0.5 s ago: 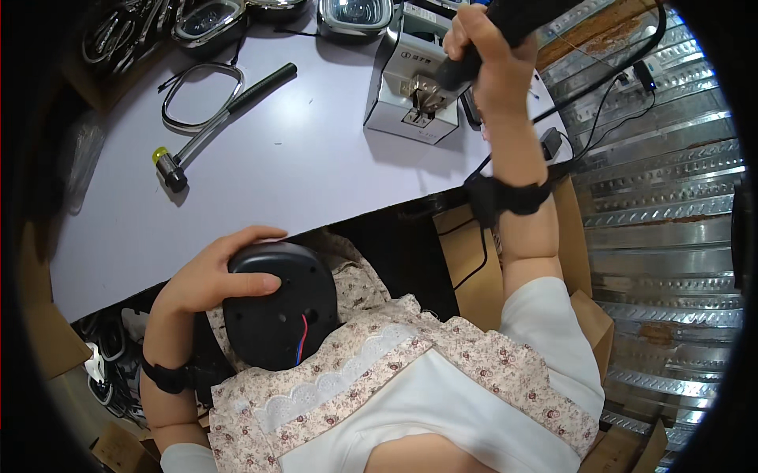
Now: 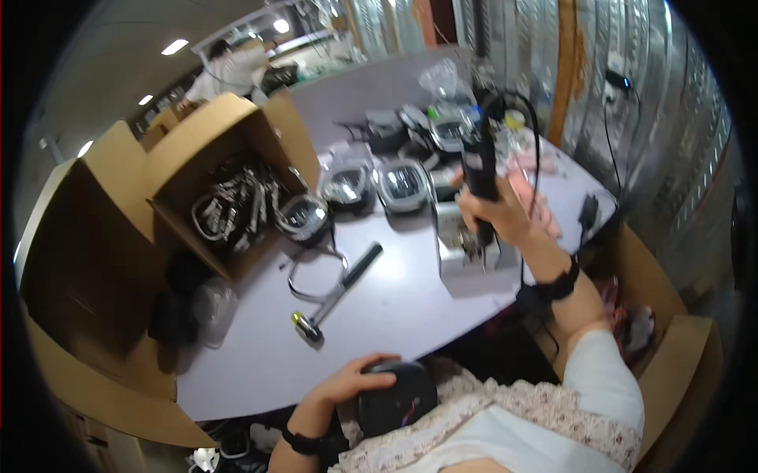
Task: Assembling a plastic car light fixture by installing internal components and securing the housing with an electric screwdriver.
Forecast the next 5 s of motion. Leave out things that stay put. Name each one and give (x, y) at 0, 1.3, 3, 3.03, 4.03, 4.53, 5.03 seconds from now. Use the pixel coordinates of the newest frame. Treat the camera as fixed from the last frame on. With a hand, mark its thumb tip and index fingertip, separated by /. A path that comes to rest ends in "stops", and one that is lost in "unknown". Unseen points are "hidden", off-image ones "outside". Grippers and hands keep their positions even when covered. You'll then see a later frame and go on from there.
black electric screwdriver: (480, 171) (436, 351) (431, 282) (441, 281) (544, 226) (552, 204) (556, 206)
black car light fixture: (403, 187) (403, 187) (403, 187) (403, 187) (401, 186) (383, 165) (382, 175)
left hand: (392, 379)/(397, 362) (387, 394)/(382, 364) outside outside (409, 225)/(410, 186) (399, 177)/(404, 150) (384, 164)/(359, 155)
right hand: (462, 199)/(459, 179) (470, 361)/(434, 314) (437, 274)/(423, 247) (437, 276)/(425, 241) (528, 239)/(525, 217) (552, 201)/(547, 194) (560, 204)/(554, 196)

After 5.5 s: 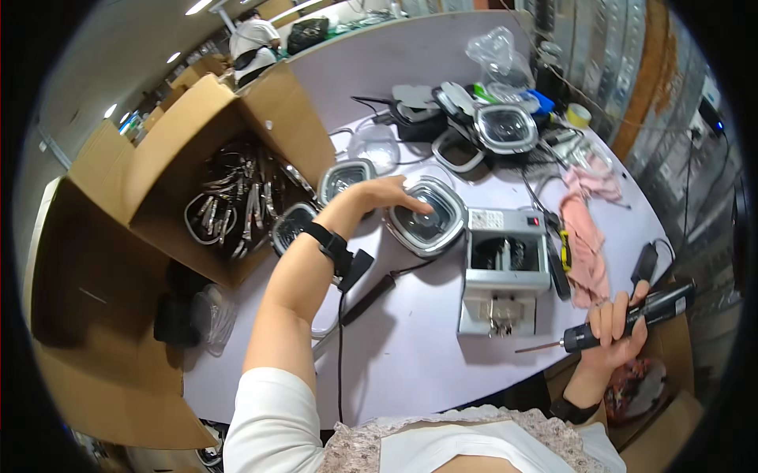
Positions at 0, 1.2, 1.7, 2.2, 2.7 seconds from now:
black electric screwdriver: (628, 319) (500, 366) (467, 395) (495, 399) (596, 337)
black car light fixture: (425, 216) (414, 367) (350, 420) (333, 426) (381, 459)
left hand: (425, 212)/(405, 188) (417, 370)/(419, 309) (339, 398)/(350, 368) (341, 401)/(339, 364) (396, 437)/(402, 397)
right hand: (643, 320)/(638, 293) (474, 386)/(478, 366) (443, 425)/(435, 406) (463, 422)/(461, 389) (567, 330)/(581, 292)

